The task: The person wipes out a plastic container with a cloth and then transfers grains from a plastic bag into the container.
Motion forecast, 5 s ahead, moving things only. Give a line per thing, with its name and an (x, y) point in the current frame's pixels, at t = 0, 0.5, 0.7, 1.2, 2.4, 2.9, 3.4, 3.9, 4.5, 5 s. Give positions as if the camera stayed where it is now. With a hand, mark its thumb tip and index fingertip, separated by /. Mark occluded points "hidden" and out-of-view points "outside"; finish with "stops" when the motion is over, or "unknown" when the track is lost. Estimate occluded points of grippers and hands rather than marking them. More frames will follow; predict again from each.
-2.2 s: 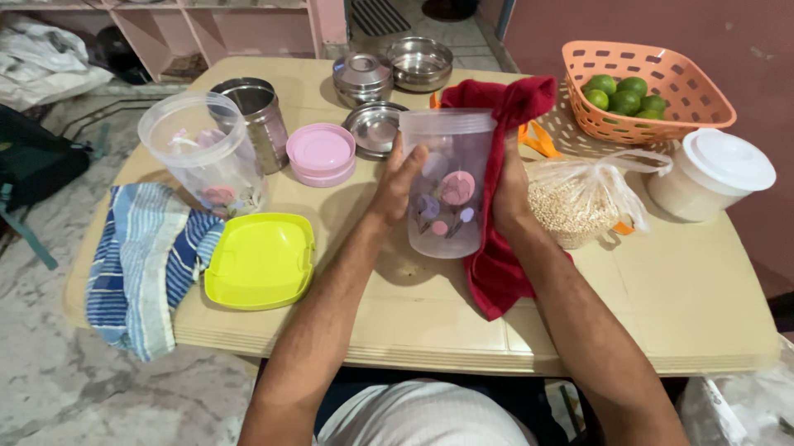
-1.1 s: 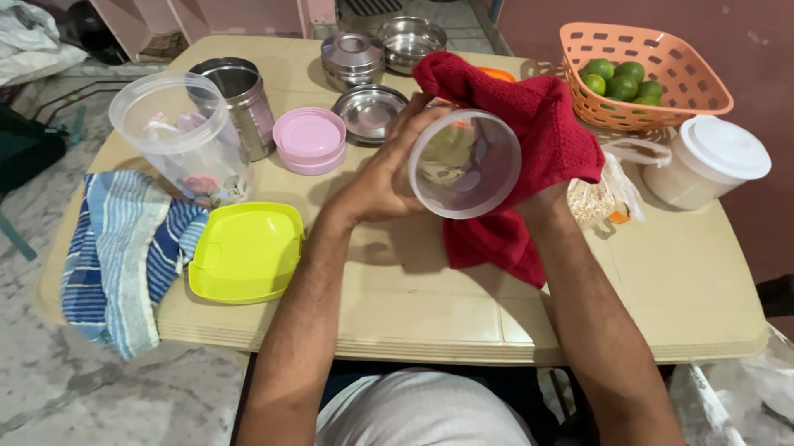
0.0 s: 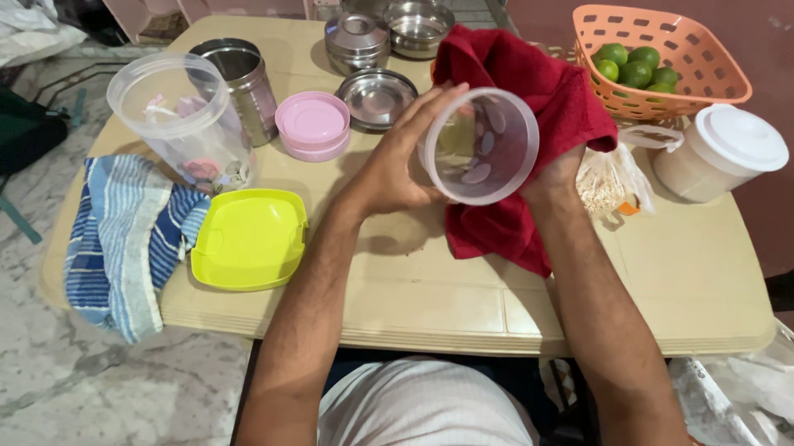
clear plastic container with pink and purple flowers: (478, 146) (453, 133) (434, 137) (440, 112) (474, 113) (467, 104) (431, 109) (435, 104) (412, 92) (406, 77)
red cloth: (540, 130) (514, 153) (502, 159) (494, 171) (499, 189) (495, 195) (473, 186) (478, 181) (476, 168) (455, 172)
left hand: (459, 202)/(464, 91) (439, 144)/(412, 84) (408, 104)/(401, 84) (455, 167)/(401, 61) (453, 188)/(440, 86) (450, 165)/(408, 75) (360, 85)/(396, 99) (364, 89)/(392, 99) (333, 95)/(377, 83) (343, 98)/(391, 75)
right hand: (584, 98)/(531, 77) (569, 95)/(521, 70) (546, 100)/(496, 79) (482, 116)/(481, 78) (555, 93)/(542, 91) (558, 95)/(532, 102) (485, 141)/(481, 133) (476, 156)/(477, 147) (461, 170)/(457, 153) (432, 189)/(425, 166)

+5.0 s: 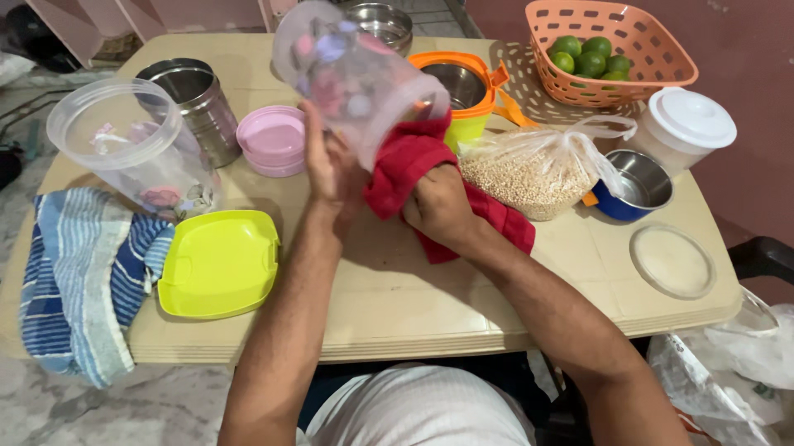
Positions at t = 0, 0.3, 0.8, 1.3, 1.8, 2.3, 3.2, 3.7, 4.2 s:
clear plastic container with pink and purple flowers: (360, 82) (338, 95) (366, 99) (360, 95) (413, 129) (427, 163) (350, 92) (376, 101) (412, 145)
red cloth: (419, 173) (424, 163) (437, 190) (437, 195) (459, 196) (465, 201) (429, 190) (442, 186) (475, 164)
left hand: (296, 109)/(345, 81) (296, 104)/(354, 89) (348, 102)/(358, 95) (326, 113)/(361, 99) (366, 114)/(353, 84) (406, 210)/(412, 110) (363, 130)/(304, 75) (362, 120)/(336, 82) (396, 156)/(376, 83)
right hand: (399, 192)/(389, 170) (406, 174)/(394, 154) (440, 143)/(440, 106) (433, 145)/(433, 122) (461, 122)/(457, 93) (480, 109)/(470, 99) (446, 140)/(424, 123) (468, 120)/(444, 101) (446, 141)/(439, 109)

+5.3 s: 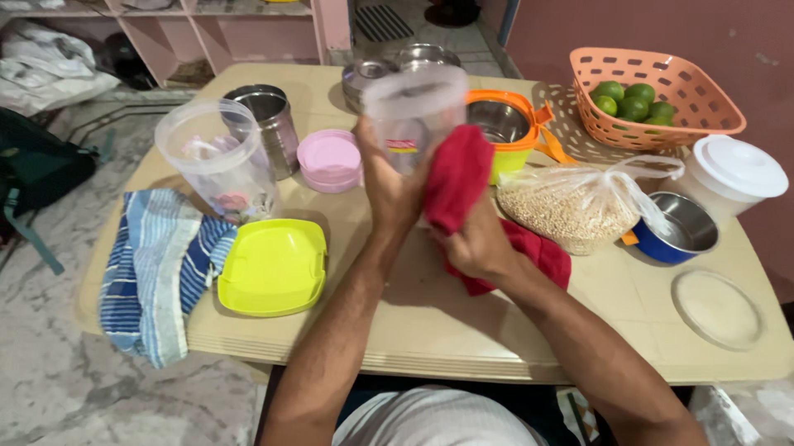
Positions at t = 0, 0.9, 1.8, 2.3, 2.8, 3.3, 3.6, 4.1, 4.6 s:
clear plastic container with pink and purple flowers: (413, 124) (453, 174) (467, 187) (408, 125) (410, 151) (394, 154) stops
red cloth: (469, 198) (514, 195) (530, 187) (508, 221) (586, 258) (522, 280) (531, 310) stops
plastic bag of grains: (574, 207) (574, 207) (574, 207) (574, 207) (574, 207) (574, 207) (574, 207) (536, 198) (443, 239)
left hand: (438, 143)/(372, 107) (458, 184)/(433, 129) (455, 187)/(454, 137) (423, 164)/(362, 106) (439, 165)/(356, 104) (432, 176)/(358, 110) (448, 162)/(397, 111) (494, 207)/(489, 194) (491, 206)/(489, 193)
right hand: (438, 227)/(438, 195) (518, 168)/(498, 156) (581, 138)/(539, 112) (519, 171)/(503, 184) (585, 277)/(583, 252) (542, 253)/(548, 247) (634, 192)/(644, 180) (598, 169)/(599, 161) (519, 199)/(515, 194)

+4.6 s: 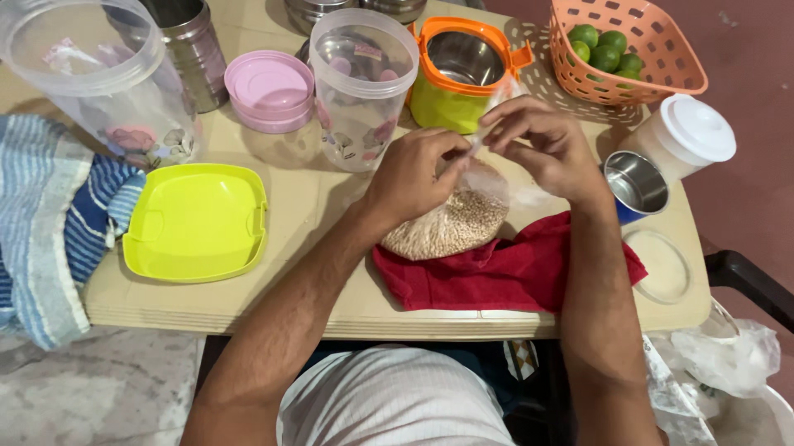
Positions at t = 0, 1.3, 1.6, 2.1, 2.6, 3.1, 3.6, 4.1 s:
plastic bag of grains: (449, 213) (455, 200) (454, 211) (458, 211) (454, 196) (454, 201) (455, 207) (451, 210)
left hand: (469, 160)/(467, 145) (441, 154)/(442, 137) (449, 155)/(449, 143) (455, 151)/(449, 139) (443, 134)/(438, 130) (454, 129)/(454, 144) (480, 161)/(458, 124) (480, 180)/(472, 155)
right hand: (499, 154)/(496, 148) (494, 141)/(496, 133) (476, 154)/(475, 139) (484, 145)/(493, 132) (520, 114)/(529, 110) (547, 112)/(546, 93) (498, 132)/(496, 119) (513, 120)/(528, 87)

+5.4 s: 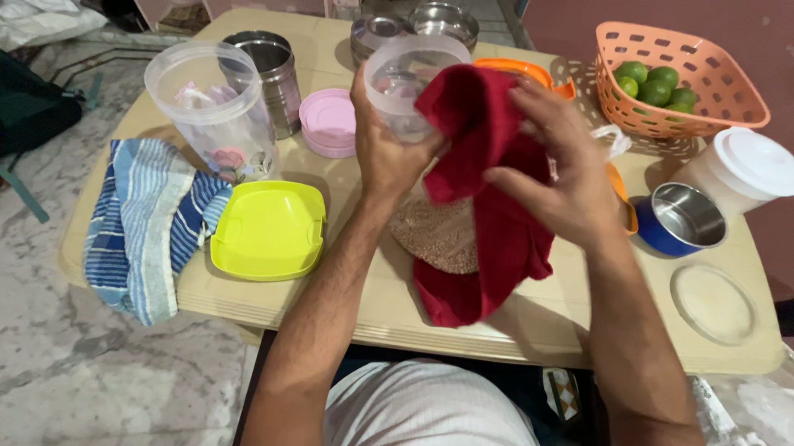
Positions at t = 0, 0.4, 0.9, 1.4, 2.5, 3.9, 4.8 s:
clear plastic container with pink and purple flowers: (412, 97) (417, 104) (428, 106) (428, 107) (427, 104) (431, 111) (439, 130)
red cloth: (490, 198) (478, 239) (480, 237) (484, 243) (483, 243) (488, 238) (490, 231)
left hand: (451, 126)/(364, 63) (452, 127)/(370, 63) (463, 129)/(381, 64) (464, 131)/(387, 66) (466, 134)/(378, 71) (467, 135)/(378, 65) (465, 142)/(407, 75)
right hand: (497, 178)/(525, 90) (455, 139)/(450, 117) (470, 131)/(462, 110) (484, 136)/(481, 108) (489, 135)/(486, 117) (493, 124)/(494, 108) (513, 115)/(515, 94)

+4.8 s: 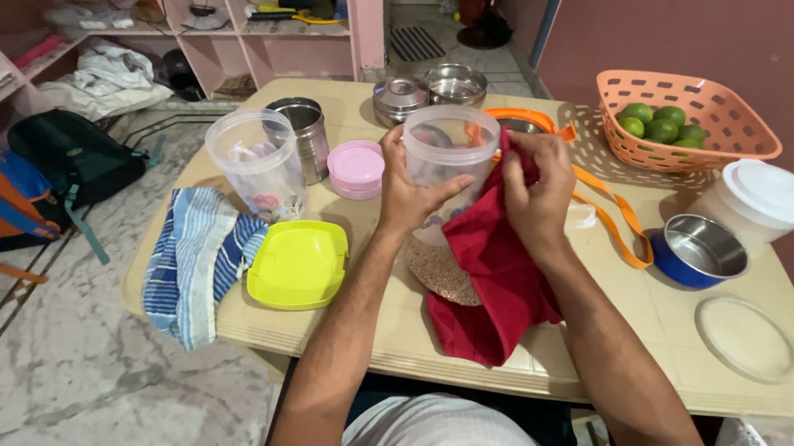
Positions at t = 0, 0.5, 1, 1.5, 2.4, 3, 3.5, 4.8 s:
clear plastic container with pink and purple flowers: (444, 171) (446, 176) (443, 165) (452, 173) (449, 193) (415, 159) (418, 147) (420, 157)
red cloth: (494, 260) (497, 261) (485, 271) (491, 269) (498, 264) (485, 273) (574, 291) (562, 282)
plastic bag of grains: (442, 268) (442, 268) (442, 268) (442, 268) (442, 268) (442, 268) (442, 268) (494, 230)
left hand: (468, 181)/(415, 126) (451, 173)/(427, 136) (468, 184)/(415, 124) (461, 184)/(413, 118) (424, 163)/(439, 140) (371, 139)/(414, 135) (451, 163)/(369, 113) (476, 183)/(472, 182)
right hand: (510, 156)/(509, 138) (509, 155)/(507, 139) (488, 171)/(487, 151) (500, 167)/(497, 148) (513, 161)/(514, 137) (460, 209)/(451, 198) (637, 227)/(629, 218) (587, 143)/(597, 128)

